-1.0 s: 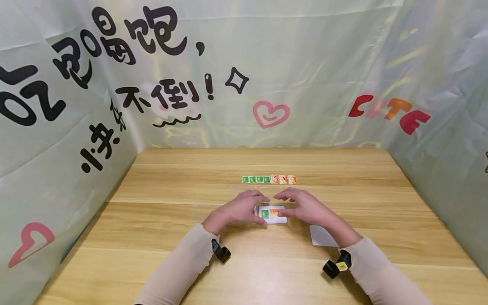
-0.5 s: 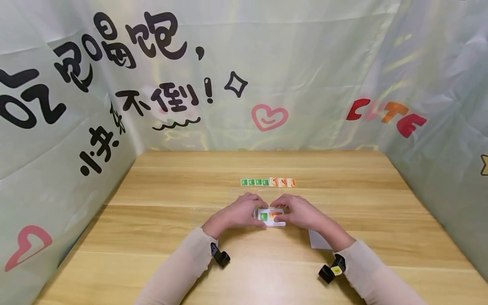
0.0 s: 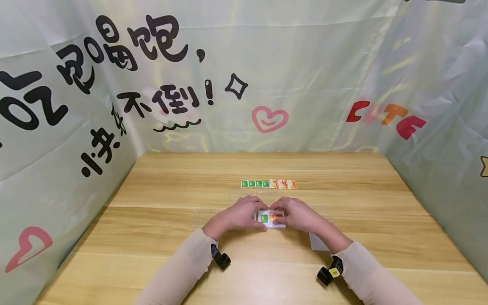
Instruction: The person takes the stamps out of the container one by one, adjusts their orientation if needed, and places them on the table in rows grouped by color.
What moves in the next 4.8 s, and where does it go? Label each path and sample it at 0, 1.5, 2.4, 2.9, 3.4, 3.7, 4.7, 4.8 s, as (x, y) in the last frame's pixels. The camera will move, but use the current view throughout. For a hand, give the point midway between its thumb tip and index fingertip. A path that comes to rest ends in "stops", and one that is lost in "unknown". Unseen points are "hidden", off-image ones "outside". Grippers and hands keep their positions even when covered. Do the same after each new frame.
orange and cream stamp: (275, 219) (277, 217) (278, 216) (281, 215) (284, 213) (284, 212) (289, 199) (290, 198)
right hand: (276, 217) (278, 218) (279, 216) (282, 215) (285, 212) (286, 209) (292, 196) (293, 195)

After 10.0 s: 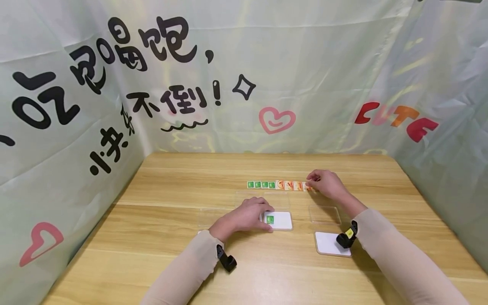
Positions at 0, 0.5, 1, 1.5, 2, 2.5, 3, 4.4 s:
right hand: (312, 182) (309, 185) (302, 191) (295, 201) (289, 211) (286, 216) (285, 220) (286, 223)

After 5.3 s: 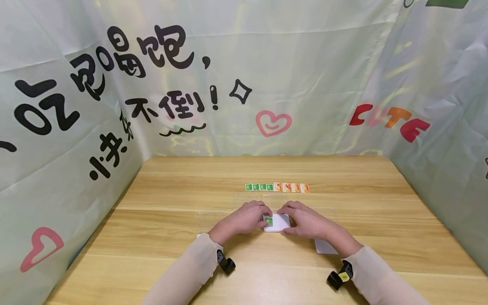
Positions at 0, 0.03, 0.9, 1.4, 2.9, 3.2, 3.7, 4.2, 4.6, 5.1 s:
green stamp: (269, 222) (269, 222) (269, 222) (269, 222) (269, 221) (270, 219) (270, 217) (269, 216) (267, 213) (261, 205)
left hand: (275, 222) (275, 222) (274, 221) (274, 223) (277, 221) (277, 218) (277, 215) (276, 213) (274, 210) (268, 203)

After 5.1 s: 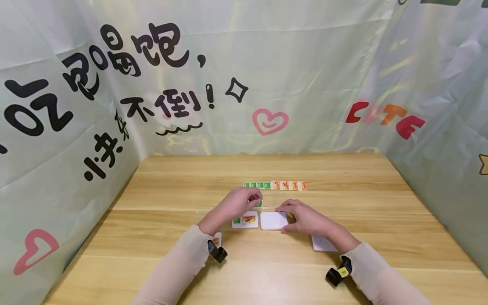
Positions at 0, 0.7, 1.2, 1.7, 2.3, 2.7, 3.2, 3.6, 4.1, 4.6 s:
green stamp: (258, 203) (251, 193) (248, 189) (245, 187) (243, 185) stops
left hand: (265, 202) (257, 191) (254, 186) (251, 183) (248, 182) stops

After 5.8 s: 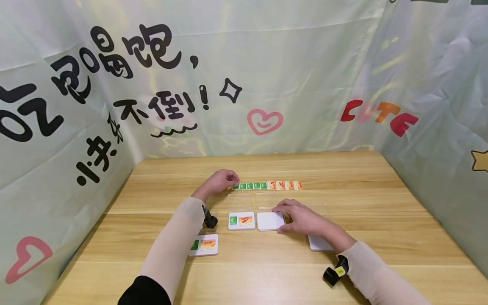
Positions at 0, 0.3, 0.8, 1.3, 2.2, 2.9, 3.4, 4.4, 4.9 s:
left hand: (242, 183) (241, 184) (238, 188) (236, 194) (236, 209) (241, 217) (241, 219) stops
right hand: (279, 223) (279, 223) (279, 222) (277, 221) (263, 211) (252, 211) (245, 216) (244, 221) (247, 223)

